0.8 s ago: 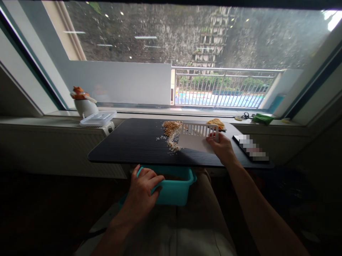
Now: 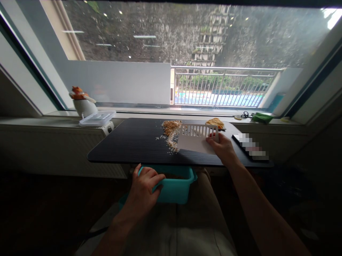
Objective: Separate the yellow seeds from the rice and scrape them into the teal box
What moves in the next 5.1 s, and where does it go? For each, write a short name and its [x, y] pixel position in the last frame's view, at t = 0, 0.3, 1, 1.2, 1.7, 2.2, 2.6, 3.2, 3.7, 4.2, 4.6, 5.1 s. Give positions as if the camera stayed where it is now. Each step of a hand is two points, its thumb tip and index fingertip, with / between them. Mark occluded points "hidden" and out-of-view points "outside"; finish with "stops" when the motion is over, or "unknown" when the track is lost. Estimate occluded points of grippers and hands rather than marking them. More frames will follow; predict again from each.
white slotted plastic scraper: [198, 138] [198, 138] [198, 141] [197, 139] [193, 141] [190, 149] [208, 142] [193, 136] [198, 139] [192, 139] [191, 137] [179, 144]
teal plastic box: [167, 183] [167, 183] [168, 184] [168, 184] [168, 184] [172, 184] [176, 183] [176, 180] [176, 178] [176, 179] [173, 176] [161, 173]
pile of mixed yellow seeds and rice: [172, 132] [172, 132] [172, 132] [171, 132] [170, 130] [174, 129] [176, 129] [175, 125] [173, 125] [172, 122] stops
left hand: [158, 184]/[166, 180] [159, 184]/[166, 180] [159, 184]/[167, 179] [159, 184]/[167, 179] [159, 184]/[167, 179] [163, 183]/[171, 179] [165, 181]/[174, 178] [163, 180]/[172, 175] [159, 180]/[170, 176] [157, 183]/[167, 179] [151, 180]/[162, 176] [145, 176]/[155, 173]
right hand: [206, 138]/[208, 138] [205, 138]/[208, 137] [206, 140]/[209, 140] [205, 139]/[208, 139] [201, 141]/[203, 140] [202, 148]/[204, 149] [215, 143]/[217, 143] [200, 136]/[201, 138] [204, 139]/[206, 139] [198, 137]/[200, 138] [194, 137]/[195, 138] [187, 143]/[186, 143]

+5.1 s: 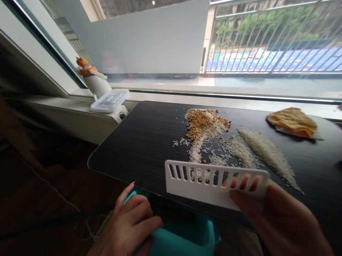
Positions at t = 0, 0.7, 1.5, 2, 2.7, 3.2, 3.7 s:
white slotted plastic scraper: [215, 185] [244, 165] [237, 189] [265, 168] [259, 165] [249, 165] [249, 154]
teal plastic box: [174, 228] [179, 223] [176, 227] [179, 227] [184, 227] stops
right hand: [237, 196]/[233, 191] [258, 172]/[259, 169] [251, 196]/[252, 187] [282, 177]/[287, 171] [277, 170]/[282, 166] [269, 169]/[271, 167] [263, 159]/[267, 157]

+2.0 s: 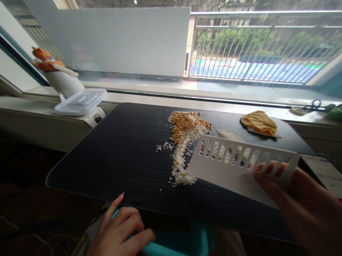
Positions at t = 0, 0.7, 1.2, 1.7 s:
white slotted plastic scraper: [240, 167] [235, 164] [227, 166] [227, 154]
right hand: [254, 175]/[258, 167] [250, 168]/[254, 163] [243, 168]/[245, 166] [239, 159]/[242, 156]

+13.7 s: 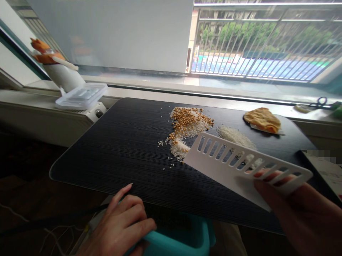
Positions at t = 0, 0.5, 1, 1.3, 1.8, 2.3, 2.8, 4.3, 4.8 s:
white slotted plastic scraper: [242, 168] [242, 164] [245, 169] [218, 194] [240, 155] [235, 157] [239, 163] [231, 158] [232, 146]
right hand: [253, 182]/[252, 176] [257, 183]/[257, 178] [256, 183]/[256, 177] [235, 206]/[230, 199] [255, 167]/[254, 163] [248, 168]/[248, 164] [249, 176]/[247, 171] [241, 180]/[238, 171] [242, 163]/[239, 157]

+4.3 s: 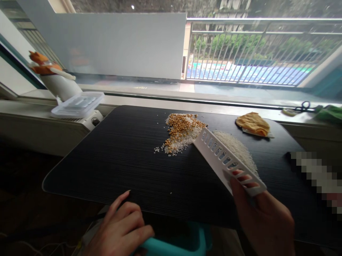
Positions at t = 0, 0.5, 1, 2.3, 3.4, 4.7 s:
white slotted plastic scraper: [224, 162] [224, 151] [203, 152] [195, 172] [185, 191] [224, 163]
teal plastic box: [164, 236] [164, 236] [163, 236] [151, 239] [131, 238] [144, 237]
right hand: [234, 183]/[231, 175] [234, 167]/[232, 161] [216, 162]/[212, 159] [207, 181]/[201, 177] [201, 194]/[194, 190] [231, 178]/[227, 172]

